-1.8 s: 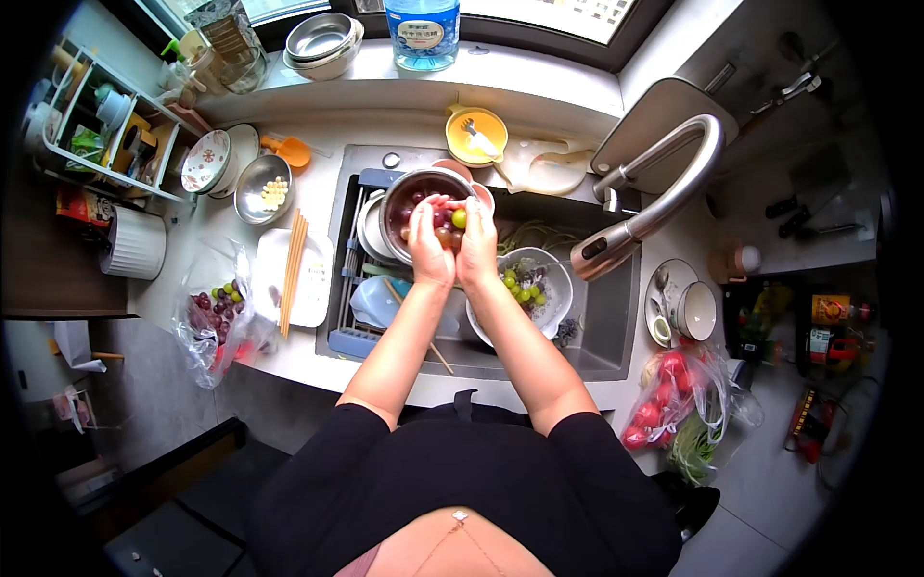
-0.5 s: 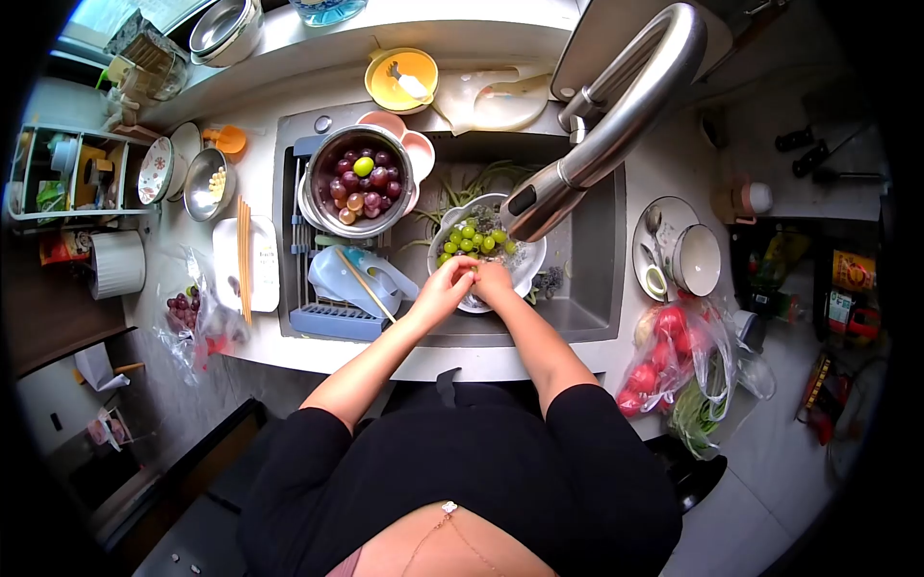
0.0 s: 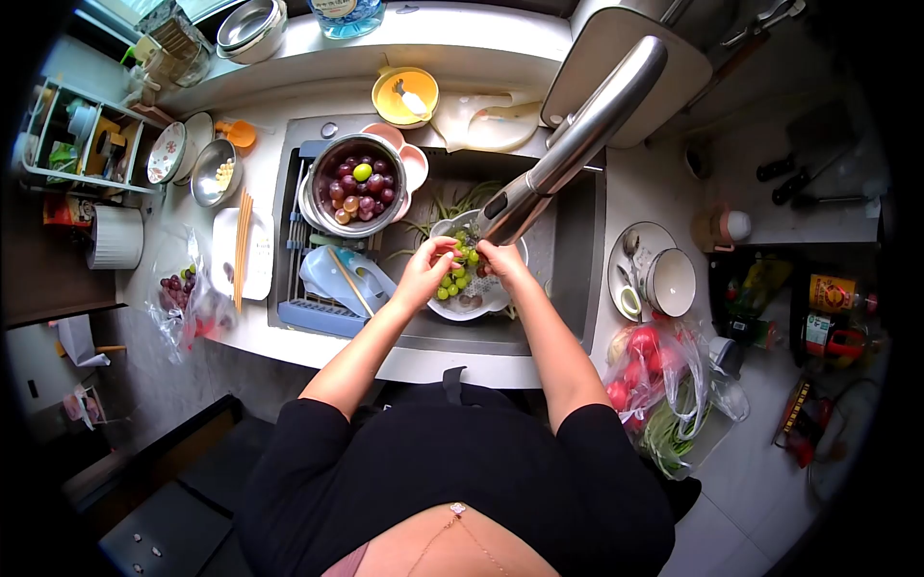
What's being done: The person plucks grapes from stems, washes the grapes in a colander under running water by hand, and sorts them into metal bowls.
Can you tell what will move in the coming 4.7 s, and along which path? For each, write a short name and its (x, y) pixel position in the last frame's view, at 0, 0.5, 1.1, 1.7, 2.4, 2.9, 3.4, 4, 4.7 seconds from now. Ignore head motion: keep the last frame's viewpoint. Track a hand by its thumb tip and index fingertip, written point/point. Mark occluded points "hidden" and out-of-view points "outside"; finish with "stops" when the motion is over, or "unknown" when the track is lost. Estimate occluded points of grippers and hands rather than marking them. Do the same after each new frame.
handful of purple grapes: (471, 251) (467, 236) hidden hidden hidden hidden (465, 268) (464, 230) (481, 225)
left hand: (452, 254)/(455, 243) (456, 233)/(459, 223) (505, 208)/(509, 208) (456, 281)/(454, 278) (452, 293)/(448, 294) (462, 293)/(459, 293) (435, 254)/(440, 256) (447, 204)/(461, 202) (475, 206)/(482, 195)
right hand: (476, 243)/(477, 235) (492, 205)/(482, 214) (505, 260)/(506, 253) (484, 246)/(491, 237) (463, 286)/(462, 284) (468, 296)/(471, 278) (471, 271)/(474, 263) (516, 204)/(499, 199) (485, 205)/(489, 199)

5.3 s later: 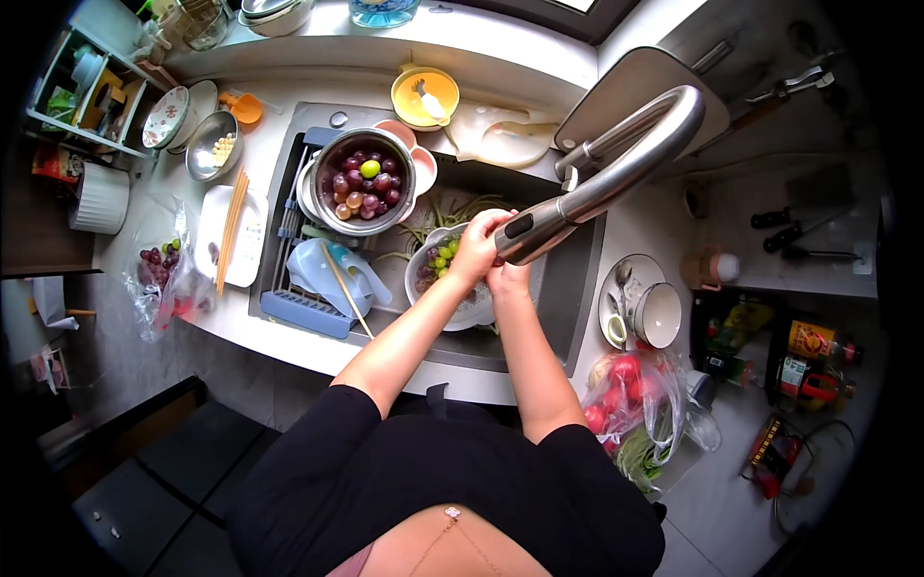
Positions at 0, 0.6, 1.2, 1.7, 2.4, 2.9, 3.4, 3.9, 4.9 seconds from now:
handful of purple grapes: (495, 254) (493, 254) (486, 239) (474, 242) (492, 244) (494, 243) (487, 245) (484, 243) (496, 227)
left hand: (511, 230)/(509, 214) (497, 226)/(502, 214) (475, 219)/(489, 217) (463, 208)/(483, 203) (491, 225)/(503, 210) (480, 198)/(502, 195) (457, 212)/(485, 204) (465, 215)/(481, 213) (480, 197)/(513, 201)
right hand: (525, 226)/(510, 216) (518, 228)/(502, 220) (474, 230)/(487, 221) (482, 227)/(480, 221) (493, 229)/(500, 218) (531, 226)/(515, 215) (531, 222)/(503, 209) (559, 230)/(546, 211) (547, 225)/(527, 209)

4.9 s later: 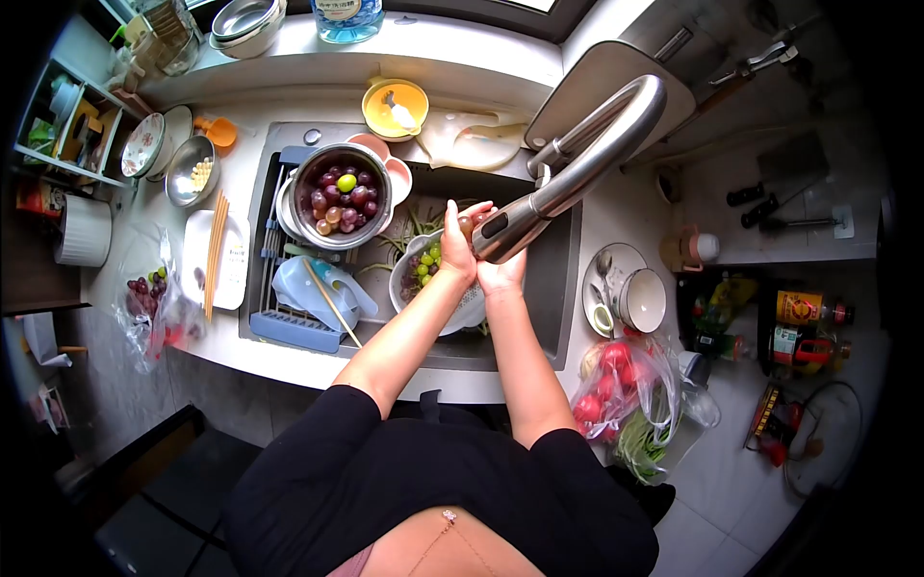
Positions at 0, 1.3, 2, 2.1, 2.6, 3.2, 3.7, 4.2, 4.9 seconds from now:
handful of purple grapes: (474, 229) (484, 243) (332, 168) (343, 171) (338, 170) (333, 173) (333, 173) hidden hidden
left hand: (456, 201)/(488, 203) (499, 233)/(494, 220) (342, 164)/(334, 148) (352, 170)/(341, 153) (342, 167)/(330, 149) (341, 291)/(339, 271) (287, 472)/(283, 470) (304, 458)/(303, 459) (304, 449)/(303, 453)
right hand: (523, 223)/(502, 209) (484, 234)/(489, 217) (464, 269)/(471, 261) (462, 286)/(469, 275) (437, 301)/(449, 286) (474, 262)/(475, 266) (467, 276)/(468, 277) stops

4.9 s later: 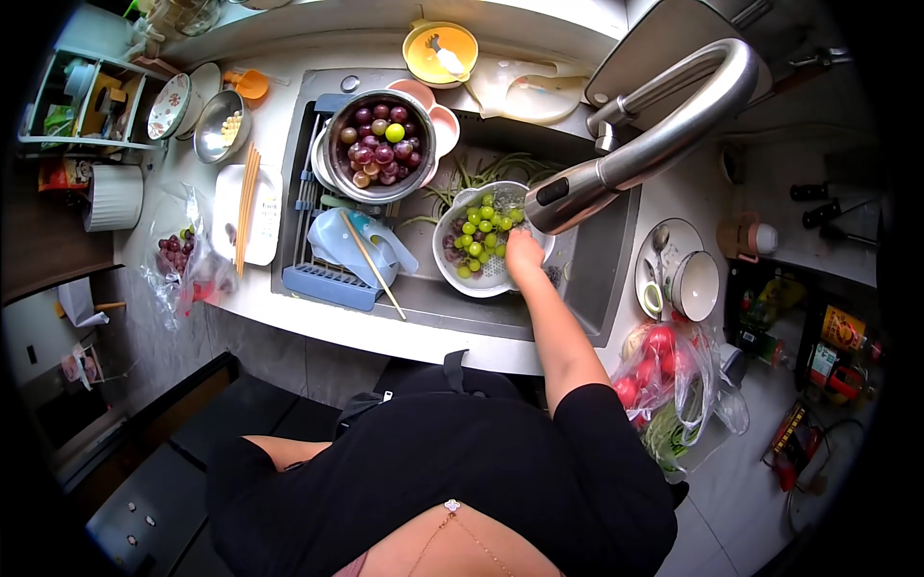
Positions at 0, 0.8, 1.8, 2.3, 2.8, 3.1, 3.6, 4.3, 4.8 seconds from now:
left hand: (332, 405)/(332, 408) (334, 401)/(334, 407) (336, 395)/(336, 406) (343, 411)/(346, 423) (370, 428)/(395, 435) (317, 397)/(348, 403) (319, 359)/(309, 358) (342, 360)/(333, 357) (405, 368)/(402, 370)
right hand: (514, 239)/(516, 239) (513, 243)/(515, 242) (506, 255)/(511, 246) (501, 262)/(502, 253) (507, 266)/(504, 251) (509, 265)/(505, 250) (510, 264)/(505, 249) (499, 265)/(495, 249) (506, 255)/(506, 249)

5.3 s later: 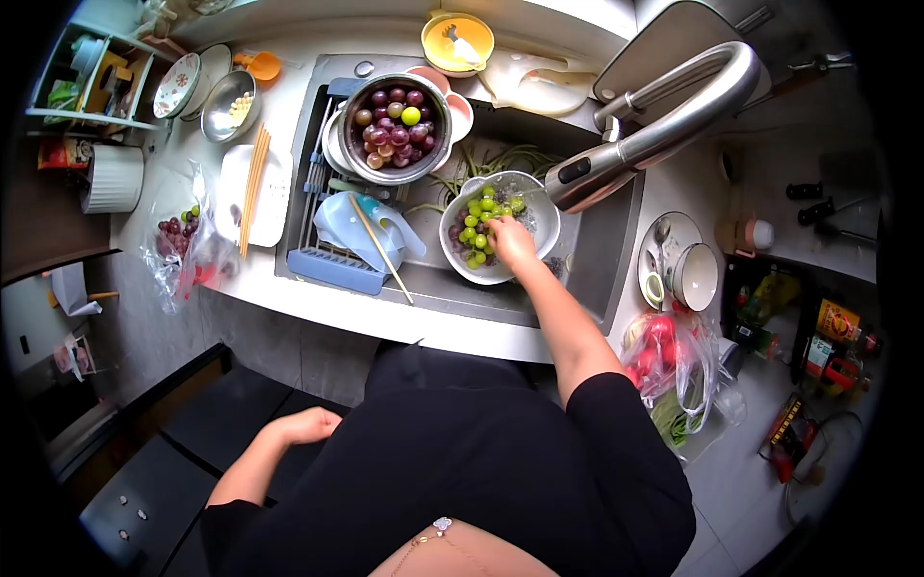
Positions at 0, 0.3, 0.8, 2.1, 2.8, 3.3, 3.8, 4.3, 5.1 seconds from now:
handful of purple grapes: hidden hidden (513, 233) (504, 196) (502, 218) (492, 195) (531, 191) (485, 169) (382, 114)
left hand: (350, 431)/(354, 430) (348, 383)/(355, 370) (466, 239)/(465, 230) (505, 171)/(525, 171) (508, 189)/(513, 189) (479, 160)/(499, 178) (542, 163)/(547, 162) (491, 157)/(497, 133) (334, 98)/(341, 83)
right hand: (492, 238)/(491, 227) (483, 225)/(483, 221) (514, 220)/(512, 213) (539, 175)/(520, 167) (493, 220)/(506, 210) (533, 188)/(518, 190) (546, 169)/(541, 161) (495, 143)/(484, 130) (496, 237)/(505, 228)

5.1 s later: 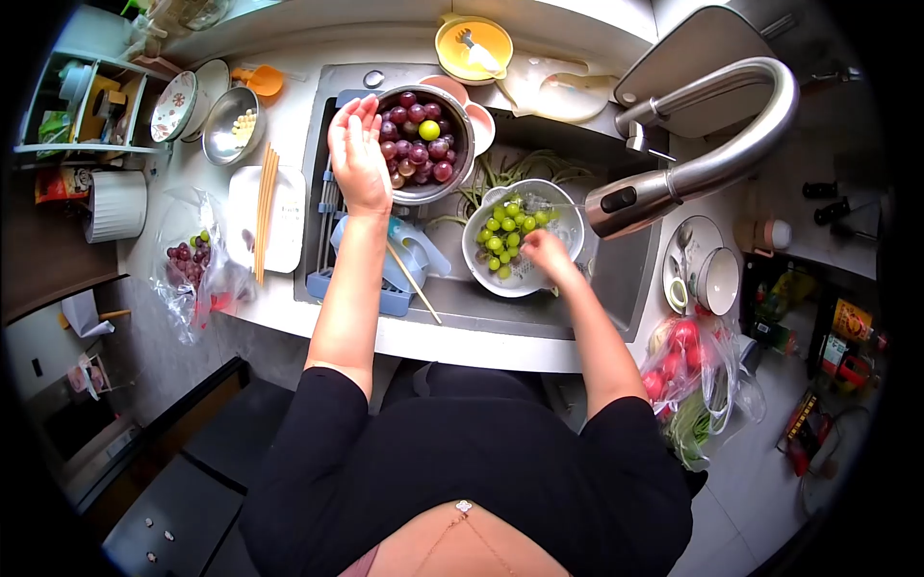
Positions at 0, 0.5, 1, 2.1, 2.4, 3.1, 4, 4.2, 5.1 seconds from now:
handful of green grapes: (504, 238) (504, 238) (522, 234) (538, 226) (551, 200) (574, 203) (472, 175) (434, 151) (424, 154)
left hand: (349, 119)/(355, 100) (497, 260)/(497, 241) (515, 250)/(515, 227) (531, 200)/(536, 218) (560, 174)/(563, 167) (600, 212)/(600, 178) (424, 208)/(426, 196) (428, 206)/(429, 193) (431, 215)/(435, 205)
right hand: (520, 248)/(528, 238) (514, 265)/(516, 261) (540, 232)/(541, 230) (549, 211)/(548, 211) (557, 187)/(559, 171) (595, 180)/(576, 162) (471, 141)/(466, 130) (438, 115)/(431, 108) (530, 180)/(523, 179)

